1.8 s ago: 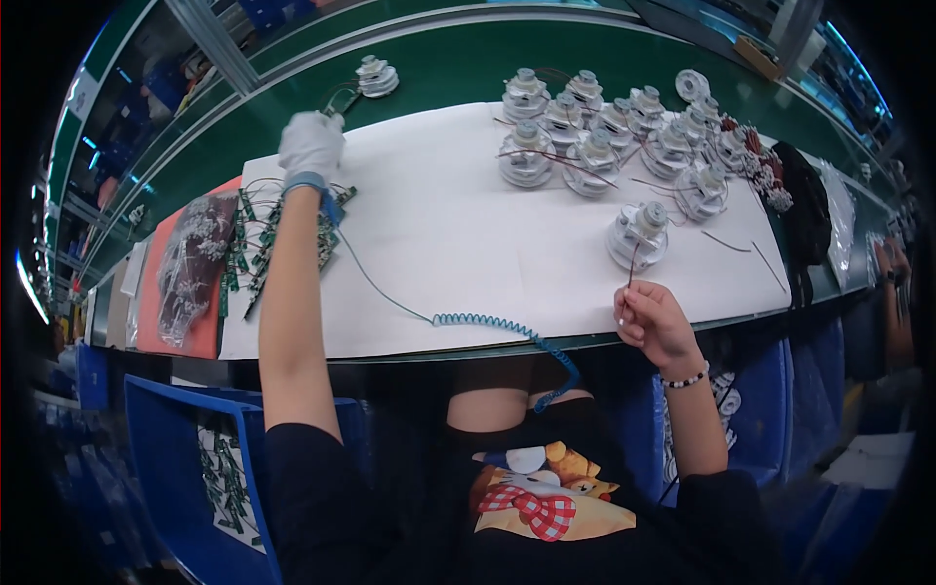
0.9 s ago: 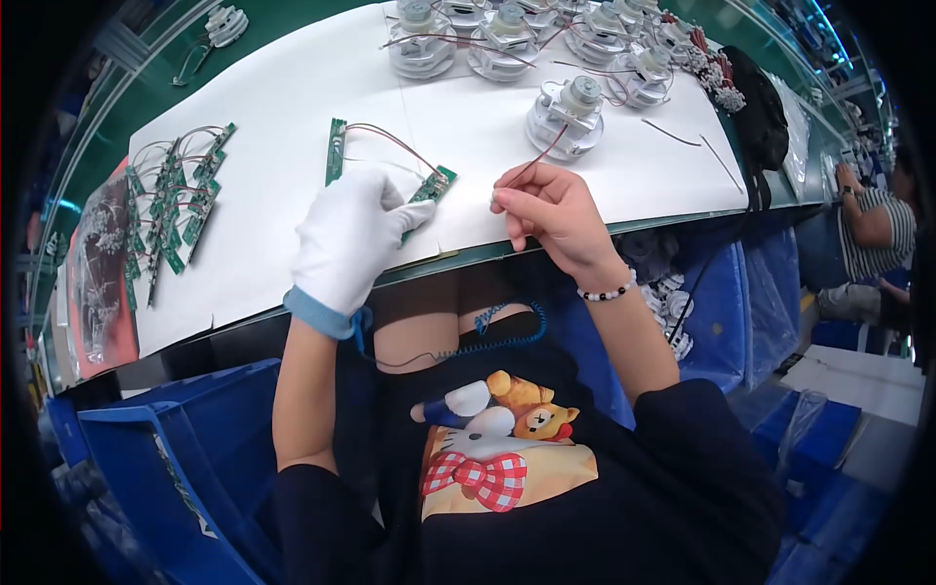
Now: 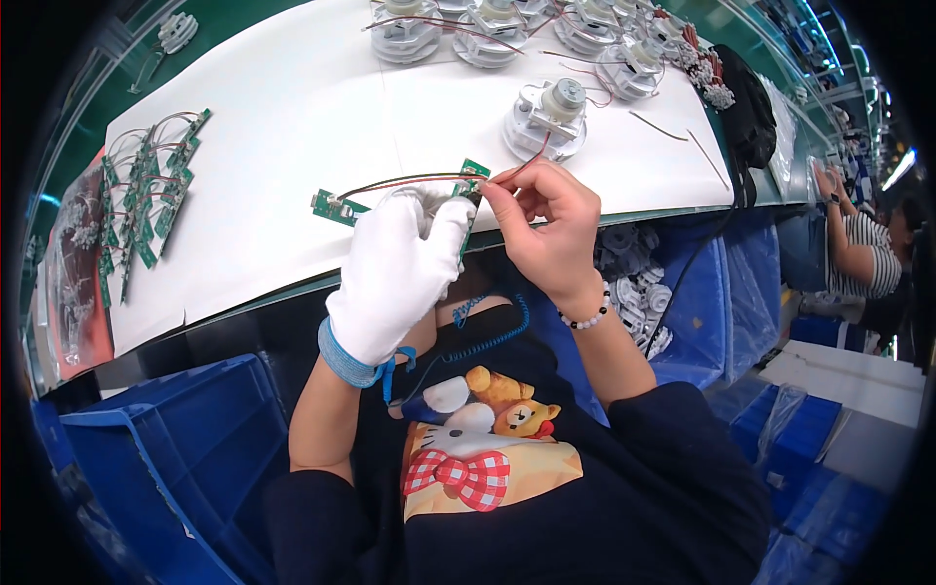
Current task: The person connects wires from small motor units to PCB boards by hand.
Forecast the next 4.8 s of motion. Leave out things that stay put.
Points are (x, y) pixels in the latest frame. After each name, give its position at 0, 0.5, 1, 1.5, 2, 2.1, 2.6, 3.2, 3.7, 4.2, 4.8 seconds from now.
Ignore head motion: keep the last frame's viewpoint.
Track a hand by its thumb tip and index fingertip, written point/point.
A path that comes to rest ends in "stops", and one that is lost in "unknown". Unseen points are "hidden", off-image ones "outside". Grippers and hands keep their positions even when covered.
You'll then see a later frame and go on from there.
wired pair of green circuit boards: (467, 190) (476, 198) (483, 188) (473, 189) (479, 193) (481, 193) (459, 187) (473, 179) (494, 171) (501, 164) (499, 165)
left hand: (459, 205)/(445, 211) (459, 209)/(454, 218) (463, 197)/(466, 201) (459, 201)/(457, 210) (467, 209)/(462, 211) (465, 215)/(461, 216) (442, 204)/(445, 202) (451, 195)/(449, 201) (475, 184)/(475, 183) (479, 197)/(473, 186) (484, 204)/(480, 188)
right hand: (484, 187)/(499, 194) (494, 194)/(510, 196) (504, 190)/(508, 186) (501, 193)/(492, 173) (501, 198)/(486, 192) (503, 197)/(491, 195) (622, 97)/(603, 132) (583, 39)/(582, 36) (571, 117)/(558, 101) (545, 161)/(545, 155) (530, 164)/(537, 161)

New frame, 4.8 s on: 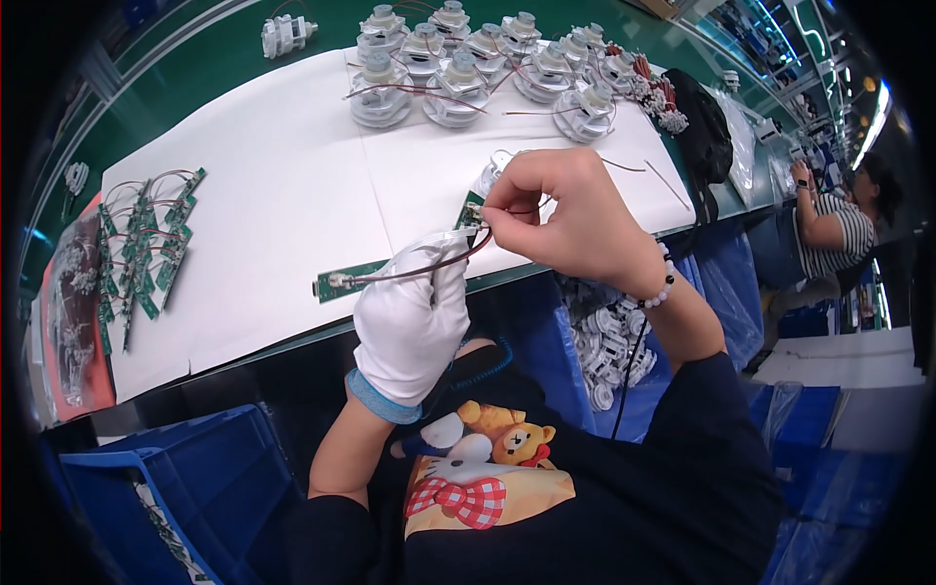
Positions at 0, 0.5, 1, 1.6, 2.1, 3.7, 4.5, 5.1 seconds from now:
white motor unit: (287, 35) (287, 35) (287, 35) (287, 35) (287, 35) (287, 35) (170, 11) (314, 226)
wired pair of green circuit boards: (471, 218) (477, 221) (495, 232) (493, 236) (435, 201) (172, 107) stops
red and black connector wire: (667, 184) (667, 184) (667, 184) (667, 184) (667, 184) (667, 184) (649, 170) (524, 222)
left hand: (459, 256)/(454, 242) (460, 260)/(466, 242) (473, 266)/(479, 251) (463, 280)/(474, 259) (413, 196)/(411, 194) (140, 109)/(129, 97) (158, 37)/(160, 25) (372, 260)/(299, 228)
right hand: (495, 218)/(501, 214) (507, 218)/(510, 214) (522, 227)/(530, 219) (507, 218)/(515, 201) (597, 117)/(598, 77) (405, 321)/(392, 282) (657, 181)/(659, 178) (566, 196)/(557, 190)

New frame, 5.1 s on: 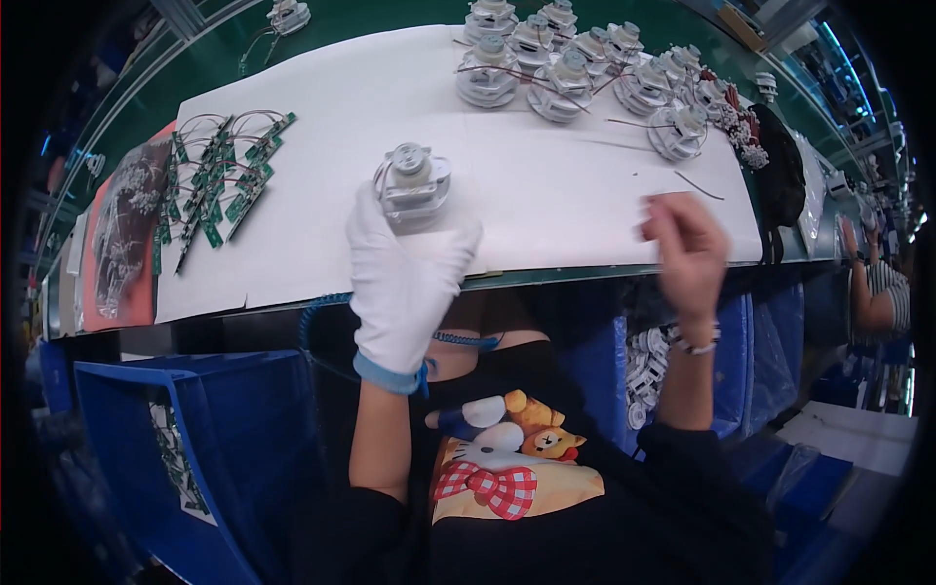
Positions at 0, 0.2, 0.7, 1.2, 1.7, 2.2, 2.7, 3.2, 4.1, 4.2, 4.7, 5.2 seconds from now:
white motor unit: (414, 184) (445, 179) (445, 179) (495, 178) (497, 175) (497, 175) (499, 179) (507, 183) stops
wired pair of green circuit boards: (247, 195) (247, 195) (247, 195) (247, 195) (247, 195) (247, 195) (247, 195) (247, 195) (256, 201) (257, 190) (327, 213) (478, 266)
red and black connector wire: (624, 223) (529, 249) (569, 186) (513, 213) (533, 208) (530, 208) (524, 206) (442, 224) stops
left hand: (465, 229)/(396, 184) (483, 311)/(466, 265) (470, 271)/(479, 233) (496, 209)/(473, 143) (512, 205)/(495, 150) (511, 205)/(493, 146) (513, 206)/(498, 153) (516, 207)/(505, 157) (254, 219)/(242, 217) (266, 221)/(251, 214) (335, 237)/(331, 230) (479, 298)/(472, 278)
right hand: (657, 208)/(650, 201) (519, 225)/(506, 220) (574, 148)/(556, 145) (504, 208)/(491, 217) (522, 206)/(513, 212) (520, 207)/(508, 209) (514, 202)/(507, 208) (544, 180)/(537, 166) (579, 212)/(565, 220) (565, 228)/(558, 235) (538, 293)/(539, 285) (503, 227)/(510, 219)

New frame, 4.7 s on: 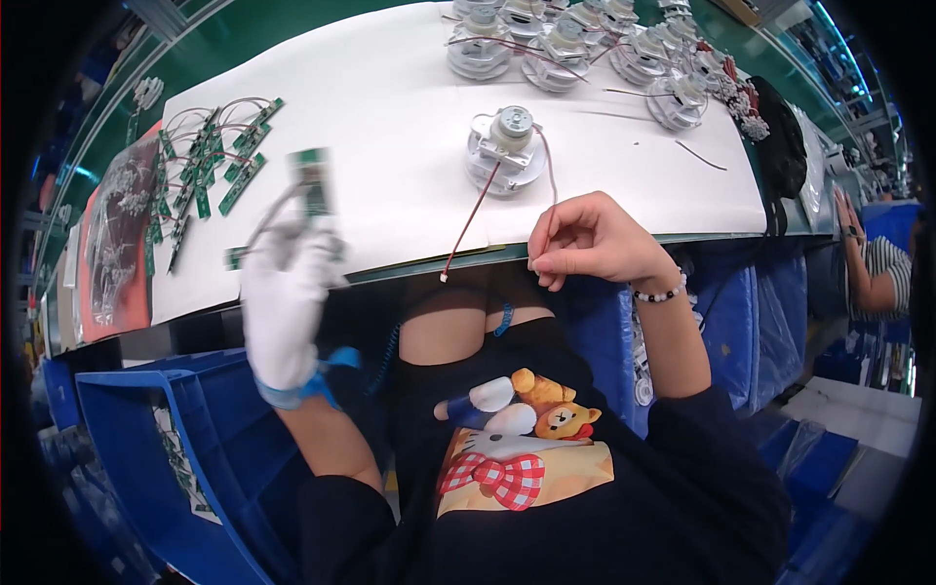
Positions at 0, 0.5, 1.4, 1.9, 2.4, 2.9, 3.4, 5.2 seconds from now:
wired pair of green circuit boards: (313, 197) (473, 239) (496, 249) (502, 241) (508, 238) (509, 241) (434, 249) (448, 252)
red and black connector wire: (471, 216) (471, 216) (471, 216) (471, 216) (471, 216) (471, 216) (471, 216) (489, 196)
left hand: (322, 222)/(318, 215) (475, 273)/(467, 253) (502, 276)/(492, 260) (508, 265)/(497, 254) (509, 275)/(502, 254) (498, 303)/(502, 267) (441, 287)/(428, 254) (430, 280)/(435, 280)
right hand: (538, 267)/(538, 258) (497, 196)/(504, 188) (511, 198)/(528, 195) (524, 187)/(540, 186) (534, 199)/(538, 189) (519, 227)/(507, 198) (438, 225)/(410, 205) (471, 240)/(468, 232)

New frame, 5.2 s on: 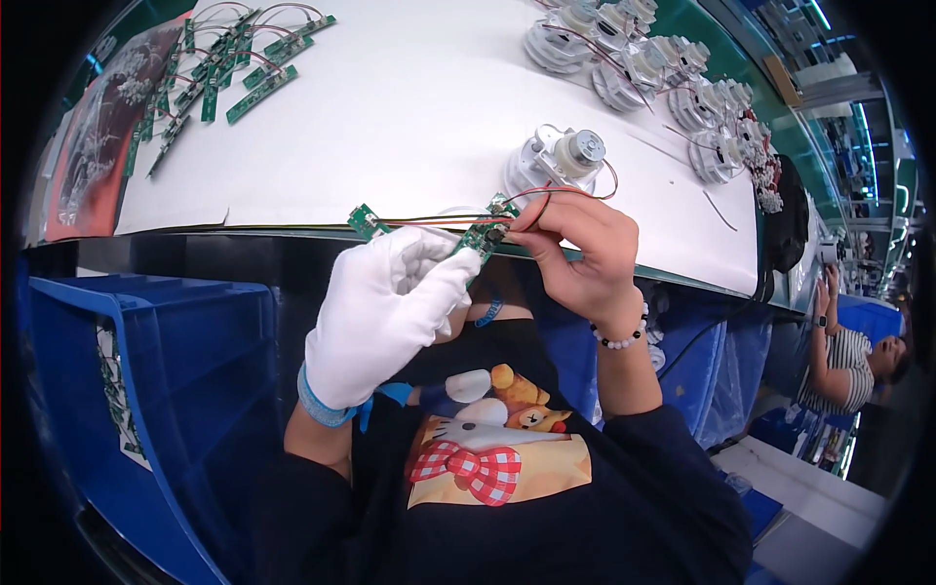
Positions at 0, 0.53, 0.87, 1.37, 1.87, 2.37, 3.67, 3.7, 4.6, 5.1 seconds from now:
white motor unit: (556, 170) (556, 165) (558, 166) (564, 160) (556, 188) (508, 31) outside outside hidden hidden
white motor unit: hidden hidden hidden hidden outside outside outside outside (461, 102) (518, 121)
wired pair of green circuit boards: (483, 234) (486, 212) (480, 215) (485, 209) (484, 84) outside outside outside hidden hidden
red and black connector wire: (720, 212) (720, 212) (720, 212) (720, 212) (720, 212) (720, 212) (720, 212) (720, 212) (703, 200) (524, 171)
left hand: (471, 261)/(469, 261) (475, 258)/(478, 238) (473, 258)/(470, 243) (488, 248)/(483, 239) (505, 146)/(509, 24) outside/(553, 3) outside outside (428, 92)/(435, 28) (509, 160)/(475, 79)
right hand: (517, 231)/(522, 222) (520, 222)/(515, 204) (523, 220)/(505, 205) (524, 214)/(504, 199) (590, 211)/(602, 182) (560, 225)/(567, 195) (633, 229)/(642, 221) (662, 230)/(671, 221) (691, 206)/(692, 199) (521, 181)/(508, 178)

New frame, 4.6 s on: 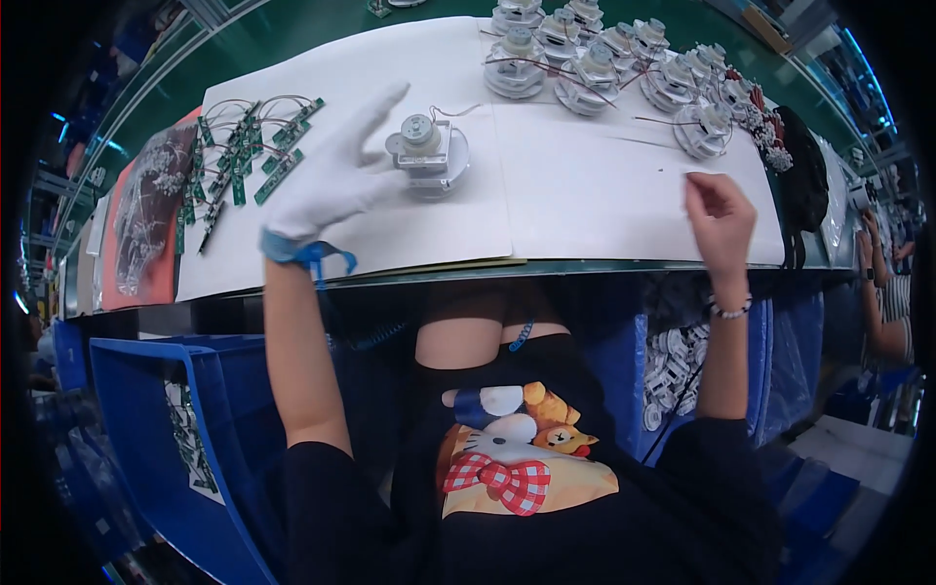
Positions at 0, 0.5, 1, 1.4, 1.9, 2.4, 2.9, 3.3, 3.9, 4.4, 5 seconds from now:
white motor unit: (430, 154) (474, 158) (472, 156) (476, 155) (473, 157) (482, 157) (469, 155) (470, 166) stops
wired pair of green circuit boards: (278, 175) (278, 175) (278, 175) (278, 175) (278, 175) (278, 175) (278, 175) (280, 174) (376, 202) (458, 243) (469, 244)
red and black connector wire: (687, 177) (495, 199) (495, 177) (500, 173) (499, 180) (546, 241) (556, 239) (523, 214) (503, 220) (524, 198) (520, 199)
left hand: (402, 153)/(395, 96) (480, 192)/(437, 131) (479, 187)/(453, 132) (473, 186)/(456, 126) (470, 187)/(451, 129) (473, 188)/(456, 133) (480, 191)/(461, 135) (280, 179)/(269, 173) (381, 211)/(377, 218) (452, 259)/(453, 246) (466, 264)/(468, 252)
right hand: (681, 186)/(680, 179) (497, 208)/(489, 208) (494, 176)/(489, 186) (506, 173)/(498, 182) (501, 170)/(489, 186) (508, 165)/(492, 177) (509, 168)/(493, 182) (541, 227)/(520, 245) (504, 284)/(504, 285) (484, 237)/(494, 238) (496, 238)/(507, 237)

